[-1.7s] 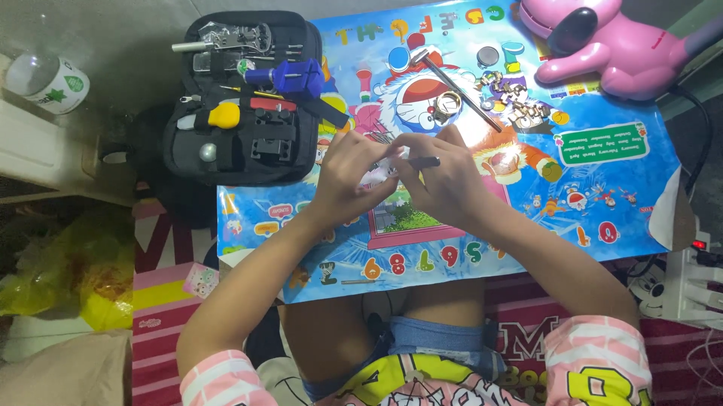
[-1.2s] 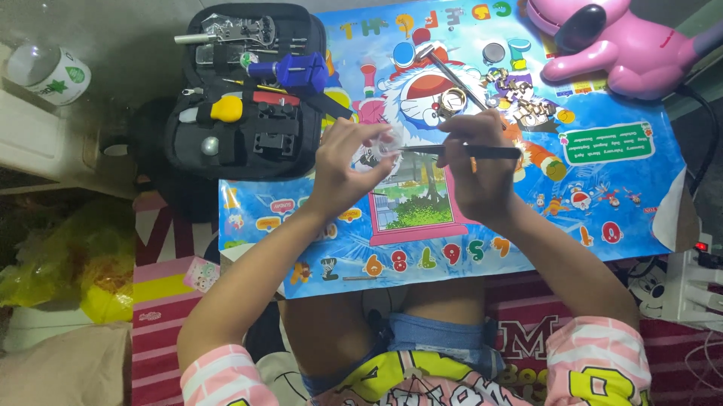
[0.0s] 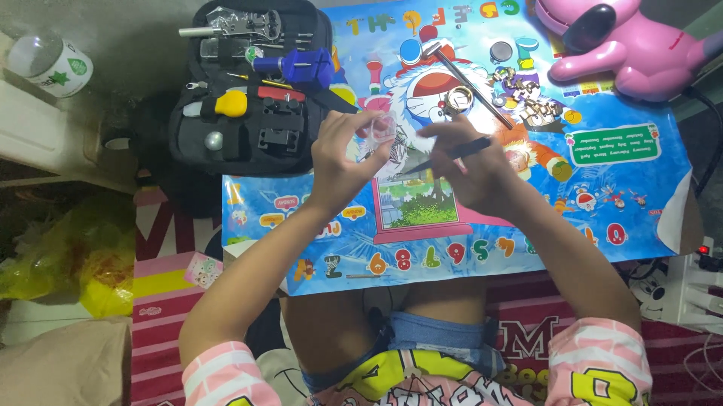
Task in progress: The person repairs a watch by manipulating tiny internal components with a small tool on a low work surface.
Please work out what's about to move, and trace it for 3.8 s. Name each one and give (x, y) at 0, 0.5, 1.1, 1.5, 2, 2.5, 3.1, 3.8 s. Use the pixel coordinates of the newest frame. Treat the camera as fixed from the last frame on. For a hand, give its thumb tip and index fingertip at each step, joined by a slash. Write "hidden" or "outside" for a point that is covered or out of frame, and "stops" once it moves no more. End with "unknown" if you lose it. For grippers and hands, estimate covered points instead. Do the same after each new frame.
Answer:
black tweezers: (445, 157) (462, 156) (462, 189) (408, 192) (408, 174) (442, 153) (478, 138) (442, 155)
small clear plastic container: (382, 129) (395, 161) (390, 153) (370, 120) (373, 122) (372, 120) (391, 141) (384, 152)
left hand: (392, 138)/(383, 112) (410, 161)/(412, 141) (402, 154)/(402, 132) (381, 129)/(368, 106) (384, 130)/(371, 105) (378, 133)/(371, 107) (398, 150)/(394, 124) (401, 156)/(399, 129)
right hand: (434, 151)/(421, 129) (450, 146)/(438, 121) (434, 181)/(420, 171) (388, 188)/(377, 167) (396, 178)/(387, 151) (430, 152)/(426, 159) (471, 129)/(478, 112) (433, 147)/(434, 134)

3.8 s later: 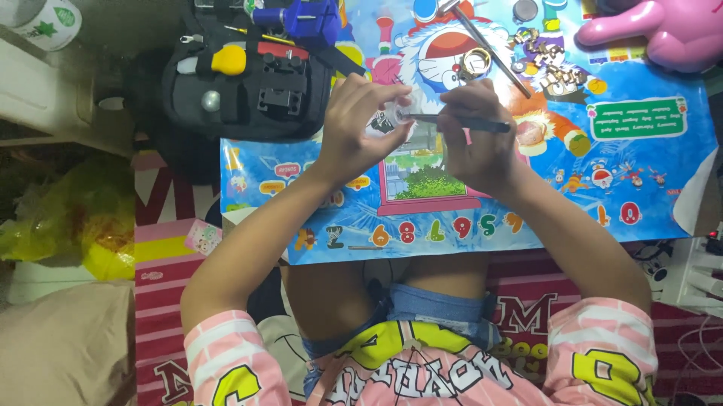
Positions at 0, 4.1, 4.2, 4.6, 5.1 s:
black tweezers: (456, 121) hidden outside hidden hidden
small clear plastic container: (393, 116) (408, 107) (410, 104) (405, 111) (405, 113)

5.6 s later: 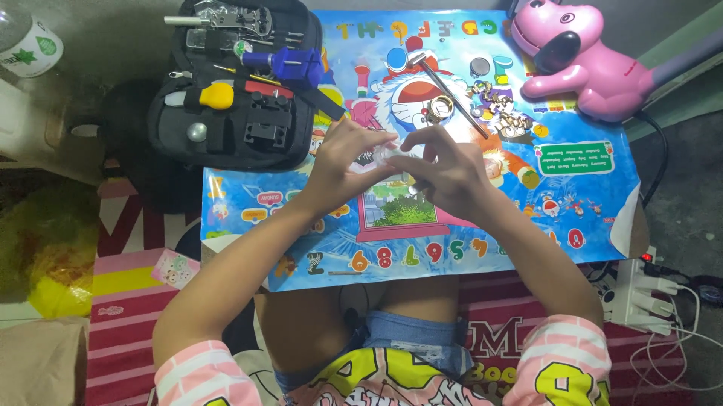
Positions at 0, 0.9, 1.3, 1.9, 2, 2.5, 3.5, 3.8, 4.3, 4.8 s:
black tweezers: hidden (451, 148) (457, 167) (454, 140) (457, 138) (455, 136) (427, 171) (502, 132) (466, 128) (482, 117)
small clear plastic container: (386, 155) (384, 146) (383, 146) (387, 148) (388, 146) (395, 151) (385, 174) (398, 166) (392, 156) (395, 155)
left hand: (401, 165)/(399, 135) (396, 156)/(392, 125) (392, 158)/(389, 128) (394, 161)/(382, 136) (395, 161)/(382, 137) (401, 167)/(394, 136) (409, 176)/(407, 157) (404, 173)/(403, 151) (400, 166)/(400, 141) (398, 166)/(400, 142)
right hand: (401, 166)/(391, 162) (424, 143)/(433, 141) (429, 185)/(427, 171) (432, 152)/(433, 155) (436, 149)/(434, 149) (437, 149)/(436, 146) (401, 175)/(394, 170) (470, 135)/(460, 139) (446, 136)/(445, 137) (452, 123)/(447, 127)

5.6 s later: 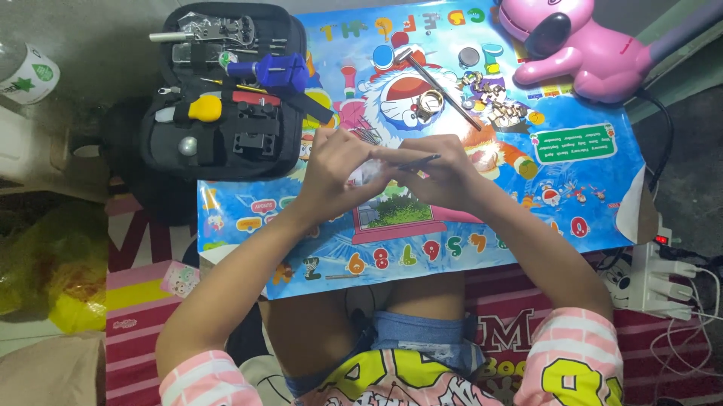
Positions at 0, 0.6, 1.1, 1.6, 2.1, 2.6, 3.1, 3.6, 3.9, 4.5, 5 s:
black tweezers: (412, 162) (436, 164) (410, 164) (405, 159) (462, 131) (435, 143) (404, 163) (459, 153) (407, 161) (405, 146) (404, 144)
small clear plastic container: (371, 170) (376, 167) (369, 141) (371, 141) (373, 142) (382, 162) (370, 168) (371, 150) (363, 140) stops
left hand: (392, 164)/(384, 157) (390, 169)/(388, 150) (376, 147)/(370, 129) (378, 150)/(372, 131) (379, 152)/(373, 134) (390, 169)/(389, 149) (393, 167)/(388, 151) (377, 154)/(376, 138) (369, 143)/(365, 129) stops
right hand: (388, 167)/(373, 148) (400, 165)/(397, 134) (389, 165)/(385, 153) (386, 164)/(383, 149) (432, 132)/(434, 114) (406, 145)/(409, 127) (379, 163)/(374, 148) (423, 153)/(422, 136) (388, 164)/(381, 149) (387, 158)/(380, 140) (386, 154)/(381, 141)

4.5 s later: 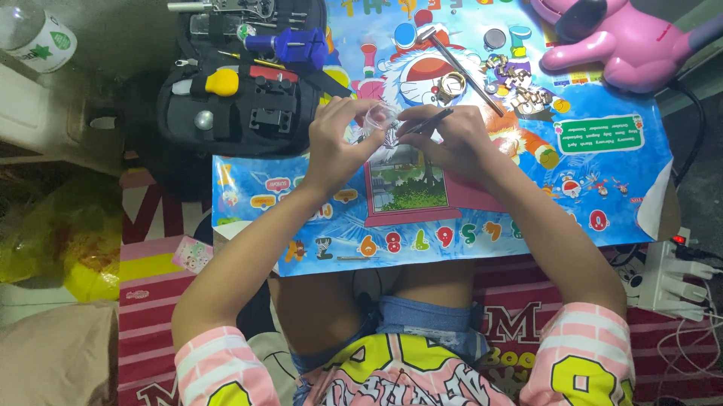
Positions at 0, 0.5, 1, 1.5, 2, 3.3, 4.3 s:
black tweezers: (423, 125) (422, 123) (423, 121) (444, 107) (486, 98) (404, 169) (424, 150)
left hand: (388, 123)/(384, 111) (388, 123)/(383, 109) (386, 123)/(381, 110) (386, 124)/(382, 110) (388, 139)/(388, 118) (389, 125)/(384, 108) (388, 121)/(383, 108)
right hand: (404, 137)/(397, 117) (402, 133)/(398, 118) (402, 130)/(396, 111) (422, 110)/(420, 93) (455, 93)/(464, 78) (379, 172)/(381, 163) (393, 153)/(397, 137)

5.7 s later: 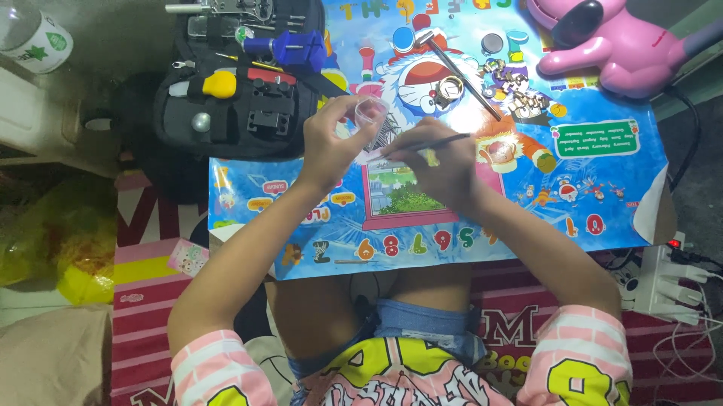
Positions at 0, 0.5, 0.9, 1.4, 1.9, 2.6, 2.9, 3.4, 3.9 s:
black tweezers: (420, 147) (438, 117) (420, 132) (464, 113) (428, 123) (427, 120) (451, 108) (441, 119) (436, 126)
small clear plastic container: (368, 113) (390, 135) (383, 143) (392, 123) (381, 117) (382, 117) (384, 120) (390, 139) (388, 137)
left hand: (381, 120)/(373, 105) (401, 142)/(397, 122) (405, 142)/(401, 128) (391, 135)/(389, 112) (387, 129)/(383, 99) (388, 129)/(384, 100) (388, 131)/(385, 103) (401, 143)/(403, 120) (400, 138)/(403, 119)
right hand: (389, 151)/(390, 147) (409, 115)/(414, 115) (398, 138)/(397, 129) (439, 109)/(441, 105) (411, 119)/(423, 118) (411, 117)/(410, 110) (432, 102)/(429, 94) (416, 115)/(419, 111) (408, 127)/(429, 123)

